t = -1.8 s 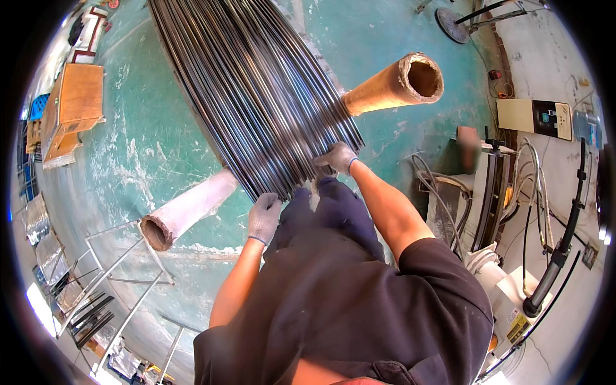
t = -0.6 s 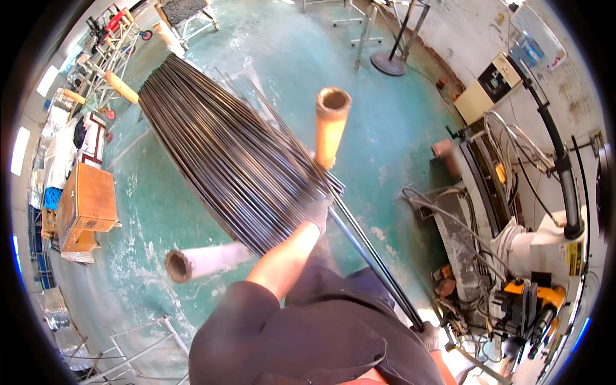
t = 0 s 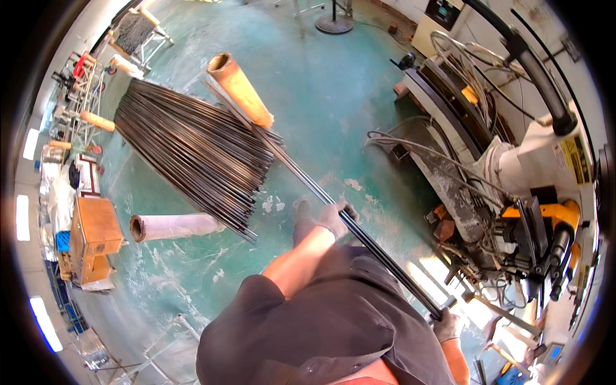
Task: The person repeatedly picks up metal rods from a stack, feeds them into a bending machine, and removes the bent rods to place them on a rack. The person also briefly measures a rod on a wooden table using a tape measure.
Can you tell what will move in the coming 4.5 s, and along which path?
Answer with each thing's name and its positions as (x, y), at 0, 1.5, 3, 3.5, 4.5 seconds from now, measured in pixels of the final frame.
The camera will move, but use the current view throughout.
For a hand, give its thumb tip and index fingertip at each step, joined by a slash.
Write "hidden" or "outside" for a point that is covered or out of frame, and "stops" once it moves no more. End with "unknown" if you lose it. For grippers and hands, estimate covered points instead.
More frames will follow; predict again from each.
bundle of dark metal rods: (322, 197) (478, 218) (495, 210) (498, 210) (490, 172)
left hand: (342, 199)/(345, 203) (496, 107)/(498, 108) (492, 123)/(496, 127) (514, 162)/(512, 162) (385, 29)/(392, 37)
right hand: (434, 318)/(443, 316) (522, 286)/(520, 282) (542, 274)/(539, 266) (525, 277)/(519, 272) (439, 279)/(431, 282)

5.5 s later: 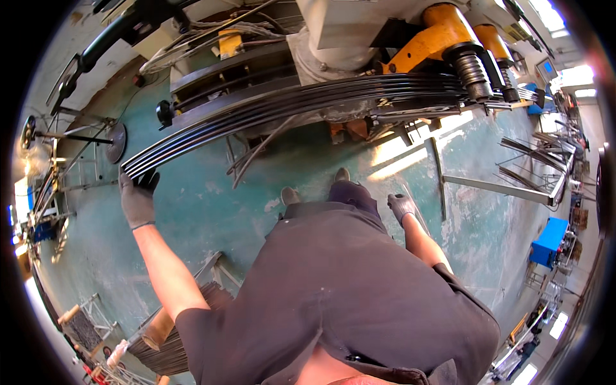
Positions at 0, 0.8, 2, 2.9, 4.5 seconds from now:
bundle of dark metal rods: (371, 91) (375, 143) (375, 143) (431, 84) (432, 77)
left hand: (122, 174)/(128, 162) (281, 140)/(288, 136) (267, 142)/(279, 140) unknown
right hand: (391, 196)/(391, 201) (400, 148)/(401, 149) (420, 172)/(418, 174) (487, 83)/(481, 77) (477, 72)/(470, 69)

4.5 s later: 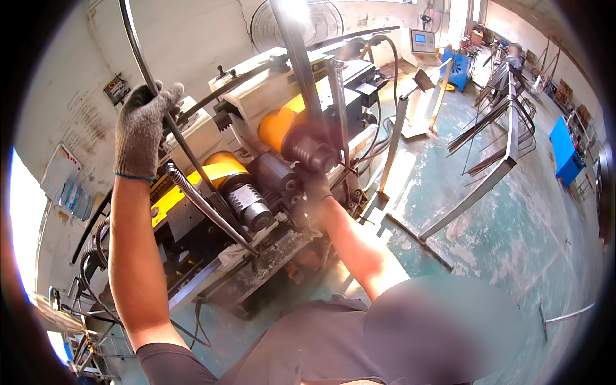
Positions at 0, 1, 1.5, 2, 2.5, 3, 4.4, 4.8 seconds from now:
bundle of dark metal rods: (284, 202) (279, 203) (271, 198) (276, 208) (417, 233) (514, 190) hidden hidden
left hand: (178, 86)/(171, 88) (158, 104)/(154, 99) (156, 112)/(149, 108) (144, 106)/(140, 102) (171, 271)/(187, 260) (396, 268)/(400, 267) outside unknown
right hand: (299, 168)/(297, 169) (295, 185)/(295, 183) (292, 187)/(291, 184) (288, 190)/(285, 188) (434, 206)/(429, 206) (520, 160)/(522, 161) (313, 352)/(308, 344) outside

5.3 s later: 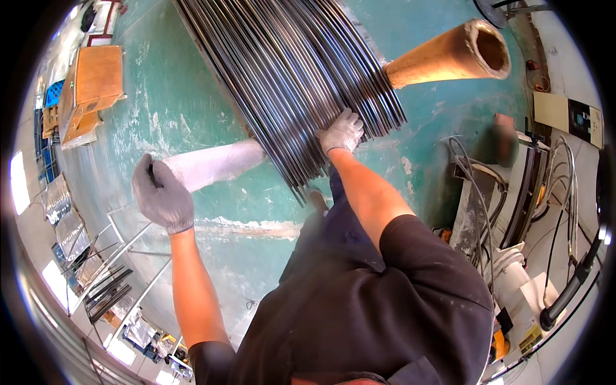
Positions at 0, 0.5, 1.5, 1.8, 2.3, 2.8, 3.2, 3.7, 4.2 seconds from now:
bundle of dark metal rods: hidden (294, 58) (265, 57) (273, 57) (325, 172) (384, 253) (444, 319) (478, 327) (484, 331)
left hand: (155, 164)/(148, 157) (156, 165)/(148, 159) (208, 197)/(202, 196) (264, 199)/(265, 195) (319, 137)/(327, 142) (399, 226)/(404, 225) (473, 323)/(478, 321) (534, 281)/(535, 277) (528, 268)/(525, 270)
right hand: (322, 130)/(348, 112) (329, 130)/(336, 126) (317, 128)/(316, 141) (317, 137)/(323, 152) (367, 315)/(375, 319) (392, 330)/(392, 331) (425, 331)/(429, 328) (448, 352)/(449, 348) (469, 355)/(471, 351)

